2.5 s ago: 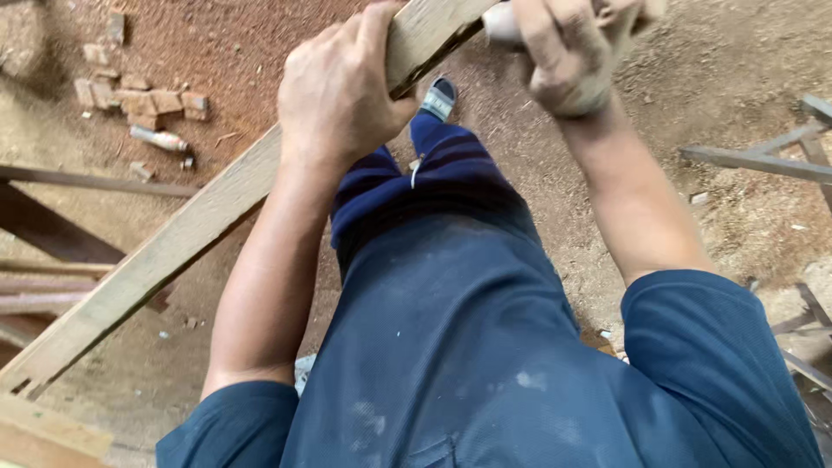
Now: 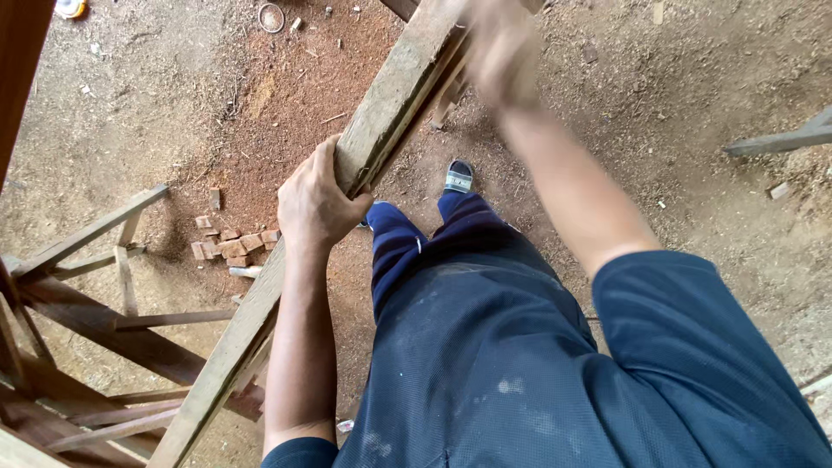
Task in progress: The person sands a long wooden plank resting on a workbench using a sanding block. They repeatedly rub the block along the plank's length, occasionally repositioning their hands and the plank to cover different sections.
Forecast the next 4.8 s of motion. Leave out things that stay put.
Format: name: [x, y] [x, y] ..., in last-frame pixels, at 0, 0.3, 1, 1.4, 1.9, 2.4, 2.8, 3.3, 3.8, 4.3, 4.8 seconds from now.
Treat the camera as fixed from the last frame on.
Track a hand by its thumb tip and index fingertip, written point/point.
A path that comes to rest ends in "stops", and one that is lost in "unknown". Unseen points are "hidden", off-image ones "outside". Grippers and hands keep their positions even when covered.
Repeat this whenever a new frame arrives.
long weathered wooden plank: [345, 162] [352, 157] [352, 161] [353, 159] [356, 157] [362, 147] [347, 171] [365, 161] [376, 165] [383, 149] [349, 165]
folded gray sandpaper block: [474, 16] [482, 6] outside outside outside outside [504, 66] [590, 30] outside outside [380, 57]
left hand: [362, 188]/[330, 134] [361, 189]/[331, 136] [356, 191]/[330, 148] [356, 190]/[328, 142] [360, 190]/[334, 143] [362, 178]/[331, 133] [309, 206]/[284, 179] [349, 210]/[309, 208] [367, 192]/[323, 169] [375, 226]/[366, 203] [345, 240]/[341, 238]
right hand: outside/[480, 17] outside outside/[497, 8] outside [454, 14]/[456, 8] outside [530, 50]/[522, 50] [594, 15]/[594, 14] outside/[471, 5] outside [373, 59]/[374, 63]

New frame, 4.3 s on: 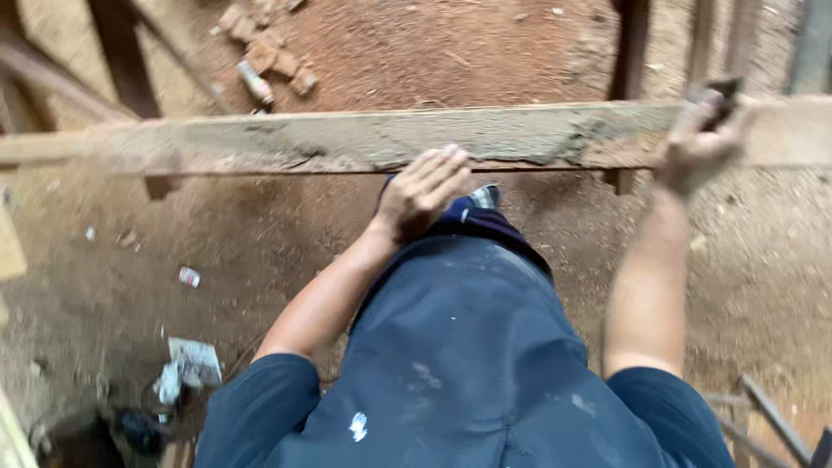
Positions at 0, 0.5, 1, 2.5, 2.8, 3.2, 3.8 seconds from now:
long weathered wooden plank: [514, 135] [457, 134] stops
folded gray sandpaper block: [715, 101] [603, 73] [352, 104] [358, 90] [353, 90] [365, 92] [361, 102]
left hand: [450, 185]/[464, 162] [416, 170]/[415, 165] [314, 179]/[296, 148] [288, 210]/[216, 156] [253, 179]/[163, 132] [285, 178]/[235, 130] [245, 129]/[239, 117]
right hand: [711, 92]/[708, 95] [597, 69]/[591, 71] [354, 98]/[366, 102] [378, 101]/[361, 88] [375, 102]/[360, 90] [381, 99]/[370, 88] [378, 110]/[364, 96]

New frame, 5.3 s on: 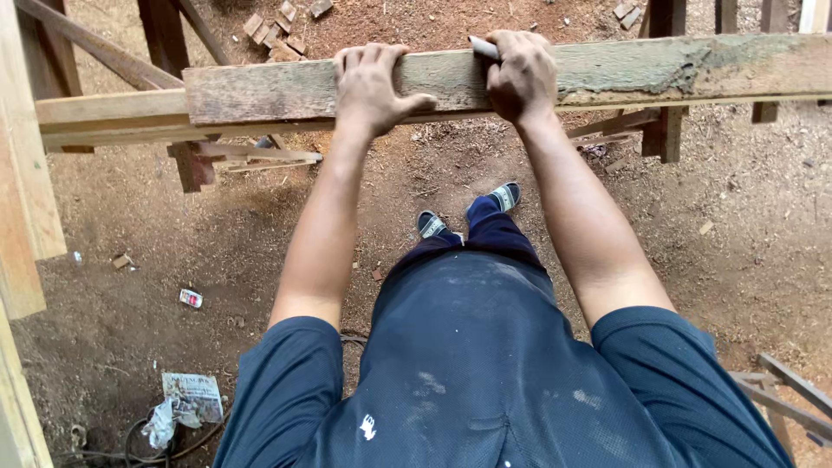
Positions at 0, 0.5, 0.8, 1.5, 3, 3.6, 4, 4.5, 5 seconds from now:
folded gray sandpaper block: [486, 49] [433, 136] [467, 123] [583, 113] [573, 92] [540, 84] [408, 113] [503, 54] [534, 24]
left hand: [425, 90]/[403, 50] [396, 50]/[387, 75] [395, 45]/[385, 78] [394, 48]/[384, 77] [387, 53]/[386, 64] [389, 50]/[388, 57] [385, 57]/[382, 36] [478, 66]/[457, 54] [516, 74]/[533, 32]
right hand: [505, 55]/[491, 42] [465, 104]/[453, 95] [475, 121]/[467, 108] [573, 111]/[587, 110] [565, 87]/[544, 77] [515, 86]/[500, 80] [426, 127]/[404, 107] [516, 29]/[502, 37] [551, 29]/[552, 1]

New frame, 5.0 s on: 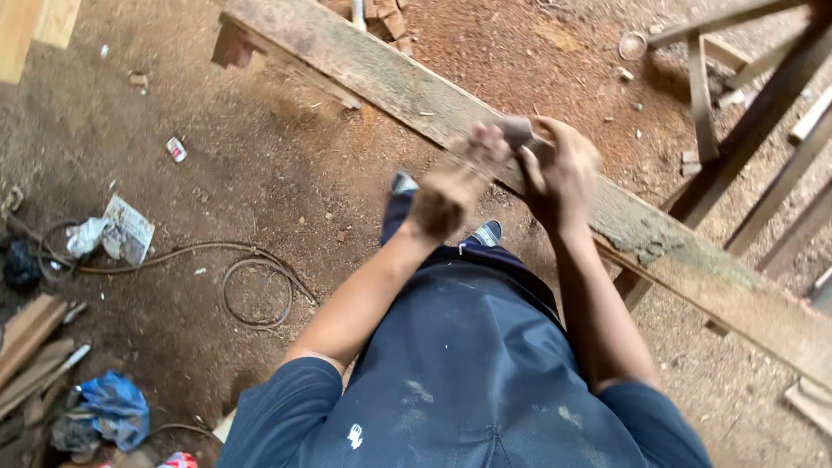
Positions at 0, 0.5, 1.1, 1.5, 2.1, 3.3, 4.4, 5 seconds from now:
folded gray sandpaper block: [511, 133] [404, 95] [400, 84] [386, 68] [494, 124] [341, 58] [426, 102] [294, 14]
left hand: [472, 162]/[499, 139] [425, 125]/[437, 119] [411, 107]/[422, 94] [444, 116]/[435, 82] [455, 125]/[466, 124] [361, 77]/[363, 53] [388, 102]/[406, 86] [284, 27]/[292, 25]
right hand: [523, 146]/[542, 122] [519, 177]/[555, 131] [495, 203]/[540, 130] [495, 198]/[541, 125] [485, 193]/[529, 122] [490, 190]/[521, 120] [428, 157]/[484, 86] [432, 165]/[469, 88]

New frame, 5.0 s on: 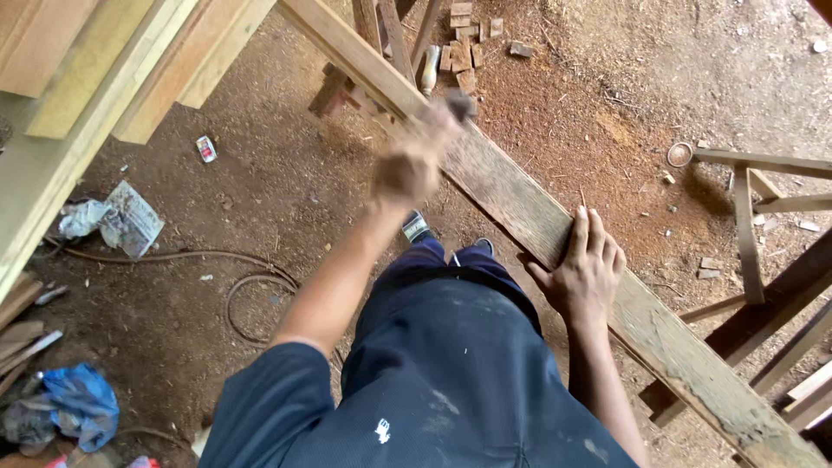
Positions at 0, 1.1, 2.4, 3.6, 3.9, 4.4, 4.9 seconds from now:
folded gray sandpaper block: [454, 107] [395, 124] hidden [371, 236] stops
left hand: [444, 120]/[445, 113] [474, 170]/[484, 152] [179, 88]/outside [534, 300]/[485, 181] [463, 267]/[376, 201] [371, 211]/[300, 175] [373, 238]/[371, 213]
right hand: [523, 262]/[587, 208] [534, 249]/[596, 193] [640, 296]/[616, 158] [508, 279]/[521, 126] [407, 293]/[427, 180] [349, 187]/[345, 127] [376, 225]/[379, 193]

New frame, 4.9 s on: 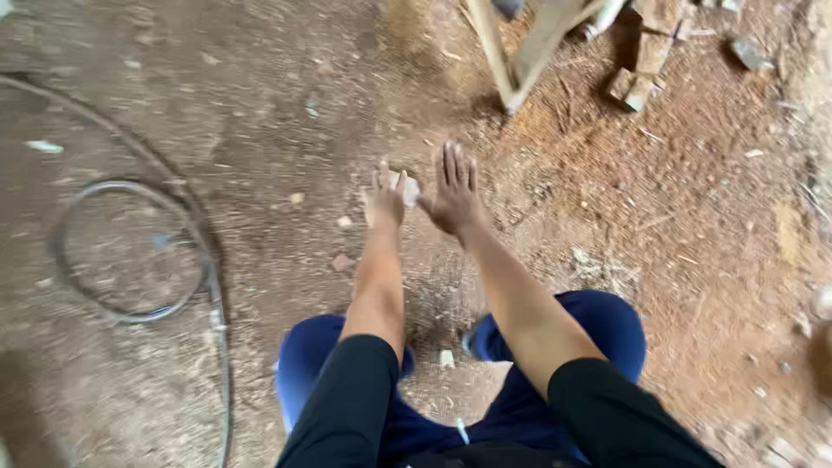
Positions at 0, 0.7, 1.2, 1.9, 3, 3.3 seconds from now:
folded gray sandpaper block: [407, 190] [390, 196] [470, 367] hidden outside outside
left hand: [392, 198]/[406, 162] [386, 190]/[385, 182] [458, 339]/[461, 324] outside outside outside
right hand: [412, 191]/[438, 148] [432, 229]/[460, 197] [470, 314]/[458, 328] unknown

